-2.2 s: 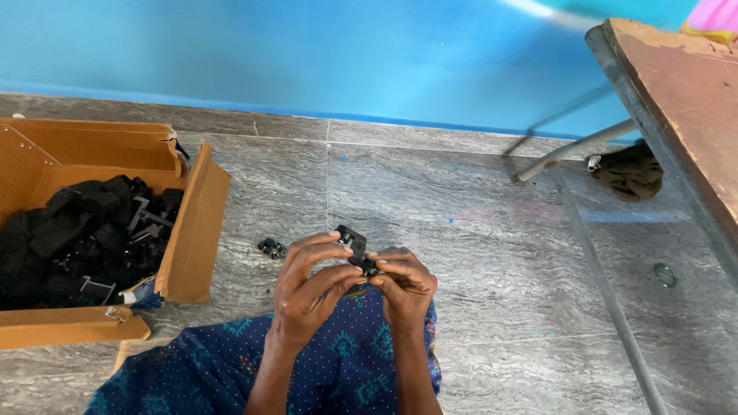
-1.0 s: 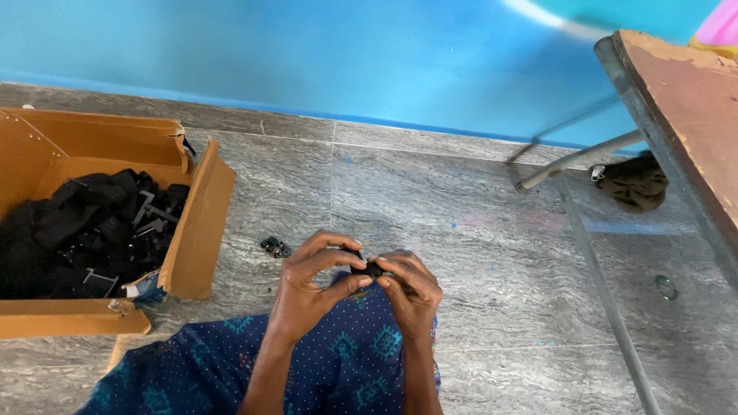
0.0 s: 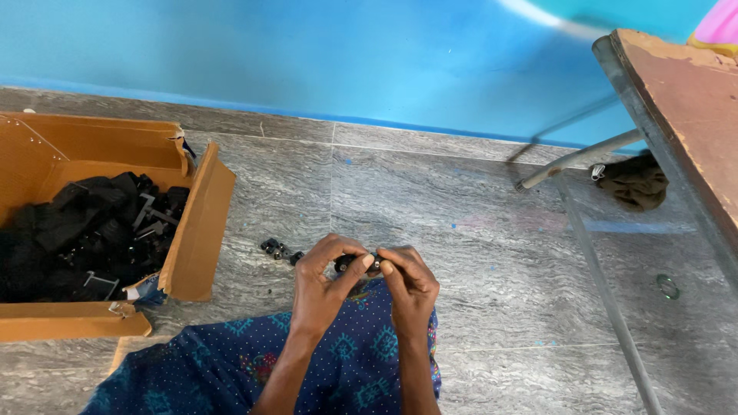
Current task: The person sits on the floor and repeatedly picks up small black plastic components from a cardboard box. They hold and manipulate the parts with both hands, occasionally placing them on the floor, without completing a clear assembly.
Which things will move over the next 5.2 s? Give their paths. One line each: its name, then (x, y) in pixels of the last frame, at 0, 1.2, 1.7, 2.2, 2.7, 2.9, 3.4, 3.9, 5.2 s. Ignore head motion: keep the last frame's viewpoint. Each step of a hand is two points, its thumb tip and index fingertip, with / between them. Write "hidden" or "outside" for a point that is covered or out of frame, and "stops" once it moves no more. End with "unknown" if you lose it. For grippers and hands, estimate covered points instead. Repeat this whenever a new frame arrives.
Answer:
small black plastic jointed mount: (359, 263) (368, 254) (358, 258) (352, 258) (353, 257) (351, 257) (370, 255) (373, 250) (369, 249)
left hand: (368, 258)/(364, 254) (374, 266)/(374, 240) (366, 261)/(367, 245) (362, 261)/(360, 249) (364, 260)/(363, 247) (364, 259)/(363, 247) (370, 259)/(370, 233) (372, 271)/(375, 240) (354, 259)/(357, 237)
right hand: (383, 263)/(380, 251) (387, 258)/(386, 240) (378, 263)/(375, 242) (370, 267)/(371, 242) (372, 266)/(372, 243) (372, 266)/(372, 244) (389, 256)/(384, 241) (401, 249)/(394, 234) (379, 259)/(383, 239)

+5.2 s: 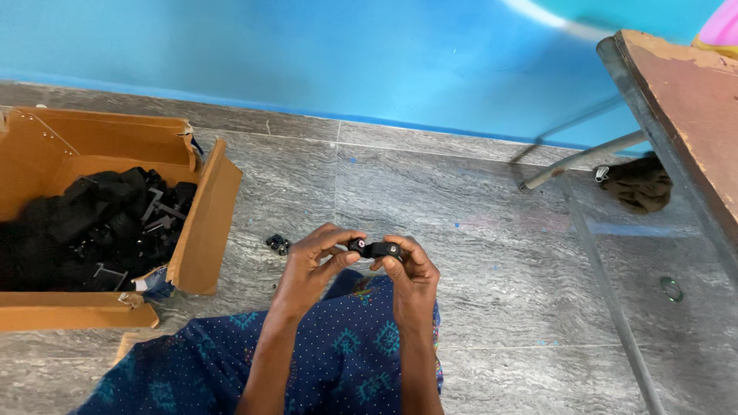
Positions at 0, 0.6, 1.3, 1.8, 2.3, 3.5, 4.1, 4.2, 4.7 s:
small black plastic jointed mount: (374, 248) (331, 205) (292, 43) (287, 61) (269, 81) (271, 143) (274, 149) (273, 155) (288, 142)
left hand: (359, 257)/(362, 236) (312, 218)/(316, 193) (279, 50)/(287, 26) (266, 67)/(269, 40) (256, 100)/(248, 69) (227, 172)/(210, 134) (222, 190)/(225, 146) (202, 182)/(223, 160) (196, 183)/(212, 168)
right hand: (384, 258)/(387, 239) (341, 216)/(339, 189) (289, 65)/(289, 36) (286, 82)/(282, 51) (275, 99)/(271, 73) (271, 160)/(271, 136) (274, 166)/(276, 143) (273, 173)/(275, 145) (287, 158)/(293, 139)

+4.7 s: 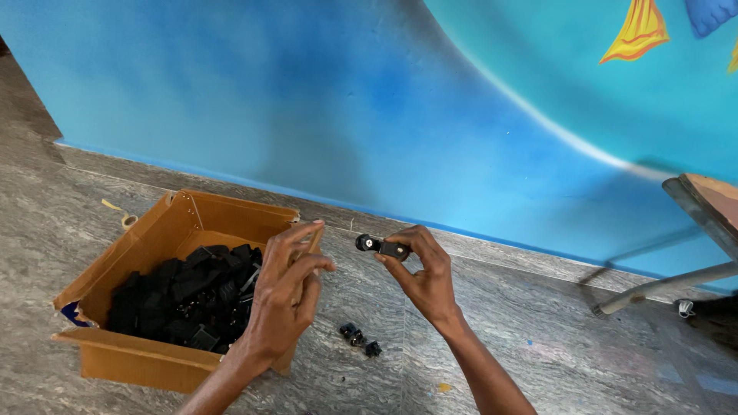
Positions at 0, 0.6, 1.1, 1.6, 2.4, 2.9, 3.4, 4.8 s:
small black plastic jointed mount: (382, 247) (366, 257) (357, 271) (342, 309) (330, 317) (342, 312) stops
left hand: (315, 272)/(330, 262) (319, 276)/(334, 244) (320, 288)/(335, 260) (302, 334)/(307, 300) (281, 345)/(288, 312) (277, 346)/(293, 342) (273, 346)/(287, 330) (279, 337)/(291, 329)
right hand: (379, 259)/(386, 244) (363, 269)/(370, 254) (352, 282)/(358, 264) (336, 322)/(343, 304) (327, 326)/(334, 313) (337, 320)/(346, 305) stops

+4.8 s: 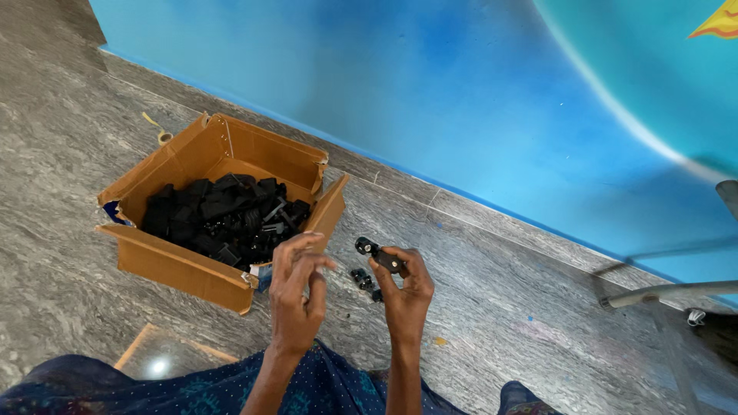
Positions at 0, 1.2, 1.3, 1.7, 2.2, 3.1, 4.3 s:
small black plastic jointed mount: (379, 255) (374, 263) (372, 264) (361, 258) (356, 265) (357, 263) (361, 268)
left hand: (320, 267)/(332, 263) (358, 273)/(358, 244) (359, 275)/(358, 249) (343, 267)/(341, 239) (344, 270)/(346, 244) (347, 274)/(350, 250) (348, 282)/(356, 260)
right hand: (373, 263)/(383, 251) (371, 272)/(381, 258) (368, 274)/(375, 260) (374, 274)/(378, 253) (369, 276)/(369, 260) (370, 275)/(374, 253) (385, 265)/(374, 252)

